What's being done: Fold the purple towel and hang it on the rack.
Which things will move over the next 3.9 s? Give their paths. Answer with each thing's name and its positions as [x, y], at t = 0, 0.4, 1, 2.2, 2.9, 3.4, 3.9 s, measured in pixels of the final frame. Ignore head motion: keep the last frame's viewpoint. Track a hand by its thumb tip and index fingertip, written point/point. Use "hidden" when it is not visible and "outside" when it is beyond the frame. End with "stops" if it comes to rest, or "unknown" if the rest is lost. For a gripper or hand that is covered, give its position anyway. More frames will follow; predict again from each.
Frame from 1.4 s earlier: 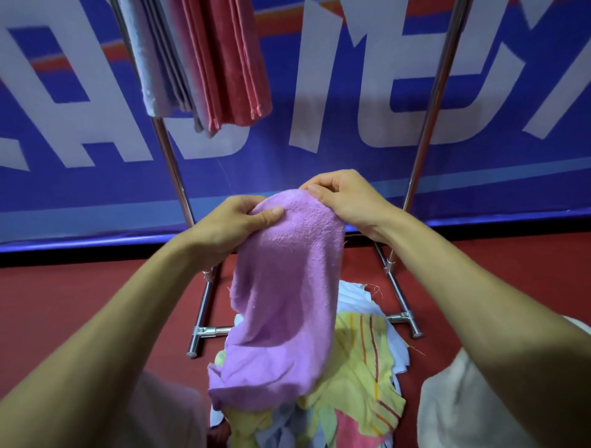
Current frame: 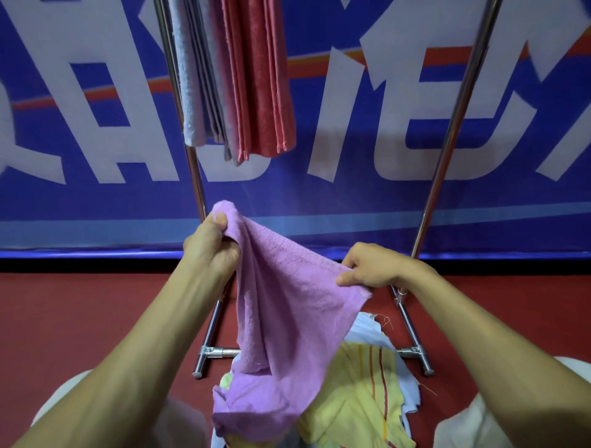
purple towel: [282, 319] [287, 325] [295, 328] [294, 320] [286, 304] [296, 302] [295, 296]
left hand: [228, 214]/[227, 203] [262, 232]/[271, 216] [289, 218]/[292, 220] [288, 213]/[299, 211] [246, 197]/[257, 194] [268, 191]/[278, 191] [266, 170]/[263, 167]
right hand: [338, 282]/[359, 282] [339, 231]/[330, 229] [320, 230]/[331, 229] [314, 240]/[333, 250] [345, 210]/[349, 190] [370, 201]/[368, 197] [370, 165]/[360, 160]

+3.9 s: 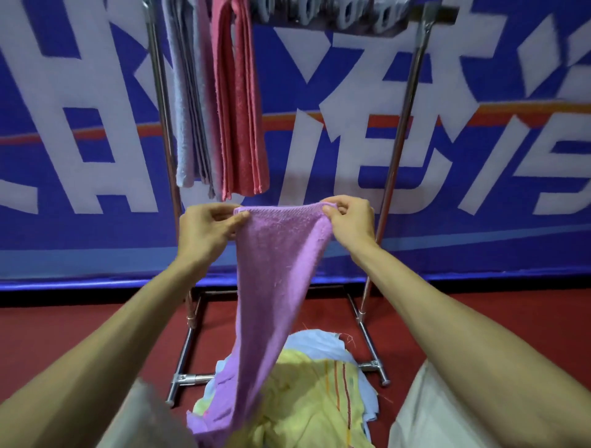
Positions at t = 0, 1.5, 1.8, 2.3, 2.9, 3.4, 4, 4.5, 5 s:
purple towel: [270, 309] [337, 172] [340, 181] [327, 190] [323, 230] [312, 244] [310, 247] [308, 237] [318, 215]
left hand: [248, 212]/[246, 209] outside outside outside [315, 63]/[317, 76] [315, 91]/[306, 88] [313, 90]/[307, 84] [284, 108]/[289, 54] [324, 58]/[322, 78]
right hand: [326, 208]/[319, 204] outside outside outside [346, 76]/[341, 81] [309, 91]/[312, 102] [309, 84]/[308, 98] [319, 67]/[317, 76] [341, 16]/[323, 31]

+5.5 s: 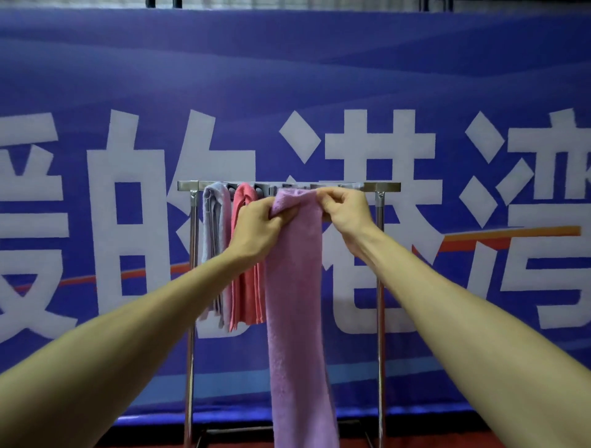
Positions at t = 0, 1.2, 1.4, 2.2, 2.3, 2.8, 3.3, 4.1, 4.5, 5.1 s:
purple towel: [296, 328] [291, 331] [295, 331] [305, 348] [306, 353] [294, 348] [303, 313] [307, 313] [307, 309] [323, 314]
left hand: [293, 204]/[294, 207] [274, 192]/[277, 202] [263, 204]/[262, 201] [260, 225]/[264, 218] [254, 235]/[262, 230] [272, 290]/[294, 313] [309, 333]/[309, 328] [294, 297]/[301, 301] [303, 267]/[315, 268] [350, 234]/[344, 255]
right hand: [319, 193]/[310, 192] [302, 252]/[293, 269] [306, 255]/[297, 263] [309, 297]/[303, 297] [310, 301]/[302, 299] [294, 249]/[290, 245] [314, 220]/[319, 214] [325, 243]/[324, 234] [342, 250]/[352, 247] [339, 245]/[330, 259]

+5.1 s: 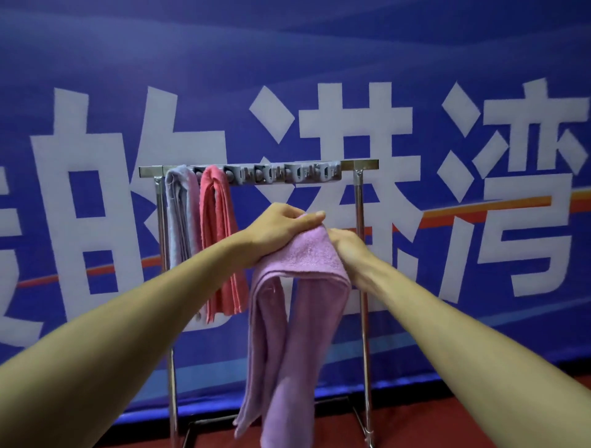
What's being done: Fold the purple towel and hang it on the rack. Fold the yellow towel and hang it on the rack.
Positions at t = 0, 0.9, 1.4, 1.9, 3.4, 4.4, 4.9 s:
purple towel: [300, 300] [269, 252] [257, 241] [250, 234] [248, 285] stops
left hand: [324, 213]/[319, 237] [261, 234]/[267, 240] unknown
right hand: [314, 226]/[306, 241] [288, 181]/[291, 197] unknown

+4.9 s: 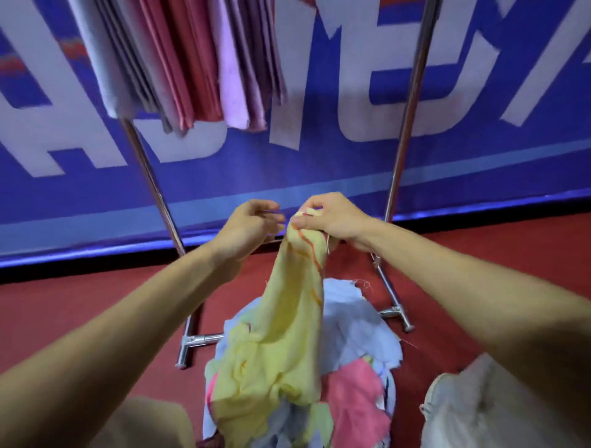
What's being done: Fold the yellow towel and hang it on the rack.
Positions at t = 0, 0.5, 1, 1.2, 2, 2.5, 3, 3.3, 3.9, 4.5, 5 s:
yellow striped towel: [282, 333] [261, 331] [240, 308] [274, 334] [246, 345] [211, 347] [210, 378] [259, 376] [287, 406] [235, 358] [197, 355]
left hand: [279, 226]/[280, 209] [276, 211]/[275, 232] [256, 197]/[265, 202] [278, 197]/[282, 205] [220, 184]/[239, 206] [77, 237]/[105, 241] [199, 234]/[209, 237] [265, 215]/[278, 222] [319, 233]/[333, 246] [250, 217]/[249, 234] [185, 182]/[197, 215]
right hand: [290, 221]/[298, 221] [279, 208]/[280, 201] [284, 171]/[286, 198] [278, 182]/[290, 207] [262, 253]/[285, 247] [281, 275]/[311, 265] [280, 205]/[271, 204] [294, 239]/[293, 230] [322, 233]/[333, 237] [276, 208]/[272, 222] [217, 266]/[247, 285]

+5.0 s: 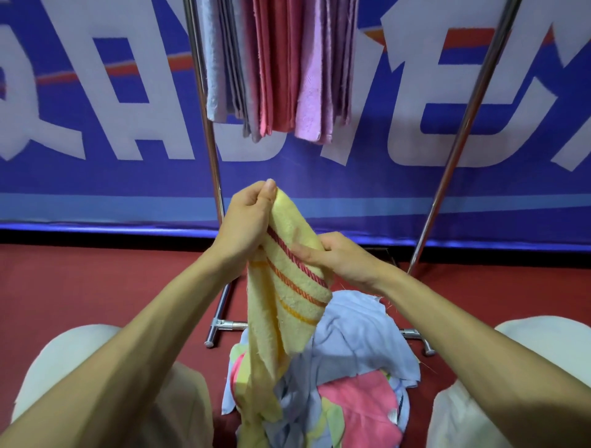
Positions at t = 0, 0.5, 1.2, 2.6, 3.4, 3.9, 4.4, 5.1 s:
yellow striped towel: [277, 305] [296, 299] [309, 299] [320, 196] outside [384, 29] [400, 81] [413, 67]
left hand: [273, 177]/[276, 204] [260, 184]/[272, 196] [276, 186]/[291, 206] outside/[253, 7] unknown
right hand: [286, 247]/[300, 271] [332, 217]/[326, 222] [352, 240]/[362, 238] outside/[400, 7] unknown

